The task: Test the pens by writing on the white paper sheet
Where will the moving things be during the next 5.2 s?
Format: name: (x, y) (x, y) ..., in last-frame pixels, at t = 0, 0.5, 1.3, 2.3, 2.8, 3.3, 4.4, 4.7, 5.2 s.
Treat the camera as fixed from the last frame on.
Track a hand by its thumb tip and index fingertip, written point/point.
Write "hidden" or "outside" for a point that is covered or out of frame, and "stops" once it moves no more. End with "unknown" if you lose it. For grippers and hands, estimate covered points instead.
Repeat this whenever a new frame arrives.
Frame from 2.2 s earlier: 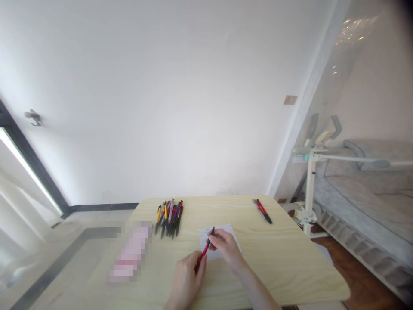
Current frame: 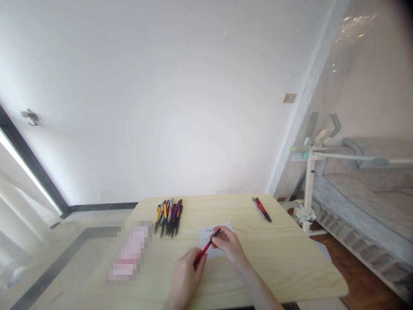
red pen with black grip: (206, 247) (207, 247) (206, 248) (207, 251) (207, 253) (207, 253) (202, 242) stops
left hand: (205, 255)/(205, 259) (205, 256)/(205, 260) (205, 255)/(205, 259) (205, 256)/(207, 259) (205, 256)/(208, 258) (205, 257)/(208, 258) (189, 241)/(186, 239) (188, 238)/(190, 242) (189, 241)/(193, 241)
right hand: (213, 238)/(214, 232) (214, 235)/(215, 231) (220, 231)/(217, 229) (222, 241)/(220, 241) (222, 242)/(224, 248) (222, 238)/(227, 252) (220, 244)/(219, 243) (217, 246)/(216, 243) (216, 247)/(216, 244)

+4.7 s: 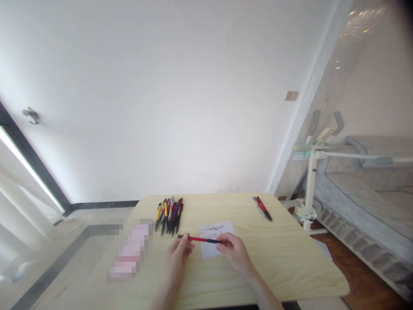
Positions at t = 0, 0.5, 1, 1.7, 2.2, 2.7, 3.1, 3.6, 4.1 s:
left hand: (188, 237)/(190, 240) (189, 240)/(192, 240) (190, 241)/(193, 238) (191, 243)/(194, 239) (191, 242)/(194, 238) (192, 242)/(196, 244) (194, 242)/(196, 254) (193, 242)/(196, 256) (194, 243)/(197, 258)
right hand: (216, 245)/(216, 242) (216, 246)/(216, 243) (217, 244)/(217, 244) (218, 243)/(216, 247) (218, 243)/(216, 248) (219, 243)/(218, 251) (217, 247)/(212, 245) (217, 246)/(213, 245) (220, 244)/(217, 257)

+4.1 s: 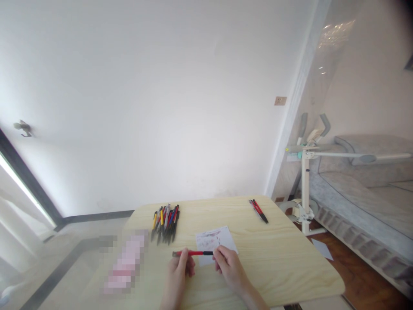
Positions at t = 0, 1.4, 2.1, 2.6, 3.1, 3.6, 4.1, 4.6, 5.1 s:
left hand: (191, 251)/(194, 266) (185, 249)/(190, 265) (187, 250)/(191, 266) (186, 250)/(190, 262) (191, 251)/(195, 262) (190, 251)/(194, 260) (189, 252)/(193, 263) (189, 251)/(192, 261) (186, 250)/(180, 241)
right hand: (216, 250)/(214, 264) (212, 259)/(211, 264) (213, 256)/(212, 262) (212, 258)/(209, 256) (213, 258)/(209, 261) (211, 260)/(209, 257) (211, 264)/(208, 271) (211, 266)/(208, 259) (211, 264)/(208, 265)

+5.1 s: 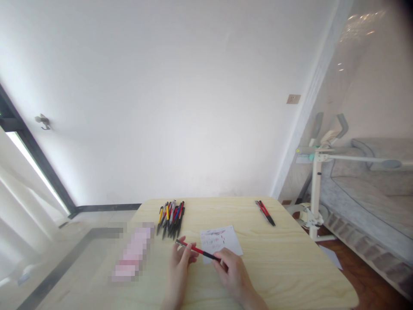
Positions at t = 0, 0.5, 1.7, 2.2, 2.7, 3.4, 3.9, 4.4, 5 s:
left hand: (191, 246)/(185, 237) (190, 245)/(184, 235) (197, 249)/(199, 254) (197, 249)/(199, 254) (197, 249)/(200, 255) (199, 249)/(201, 269) stops

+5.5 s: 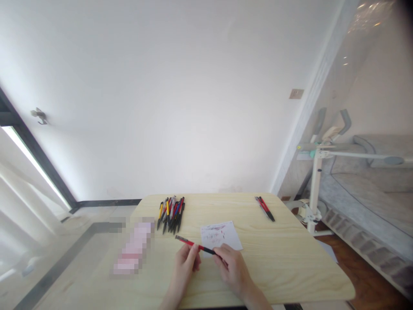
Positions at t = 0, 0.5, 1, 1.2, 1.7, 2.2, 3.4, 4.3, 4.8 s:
red pen with black grip: (199, 246) (196, 250) (197, 250) (197, 249) (197, 249) (199, 249) (209, 240) (212, 241) (214, 239)
left hand: (198, 245)/(199, 259) (198, 244)/(197, 265) (199, 247)/(198, 260) (197, 244)/(198, 263) (196, 244)/(197, 262) (197, 245)/(202, 255) (193, 244)/(197, 238) stops
right hand: (215, 257)/(213, 262) (214, 259)/(212, 263) (215, 259)/(213, 265) (215, 257)/(212, 262) (215, 258)/(213, 265) (216, 255)/(216, 265) (225, 238)/(221, 234) (226, 238)/(221, 240) (225, 239)/(221, 236)

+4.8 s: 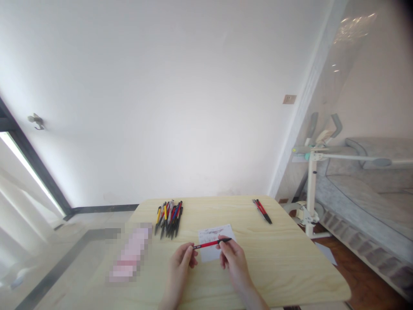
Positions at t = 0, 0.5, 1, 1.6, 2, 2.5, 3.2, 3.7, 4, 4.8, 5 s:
red pen with black grip: (212, 243) (211, 243) (211, 243) (211, 244) (212, 244) (210, 244) (205, 244) (209, 252) (239, 234) (233, 223) (234, 226)
white paper sheet with scribbles: (216, 243) (216, 243) (216, 243) (216, 243) (216, 243) (216, 243) (216, 243) (216, 243) (214, 243) (208, 245) (208, 246)
left hand: (193, 247)/(195, 245) (194, 248)/(196, 255) (192, 248)/(192, 241) (193, 249)/(194, 251) (194, 250)/(196, 254) (192, 248)/(193, 248) (187, 240)/(186, 239) (198, 232)/(196, 219) (207, 260)/(214, 249) (196, 260)/(200, 261) (196, 260)/(200, 262)
right hand: (223, 242)/(219, 239) (225, 241)/(219, 240) (224, 241)/(220, 241) (224, 241)/(221, 242) (224, 241)/(221, 242) (222, 243)/(218, 243) (216, 250)/(213, 247) (212, 265)/(211, 261) (228, 236)/(233, 241) (221, 220)/(226, 226) (222, 222)/(227, 228)

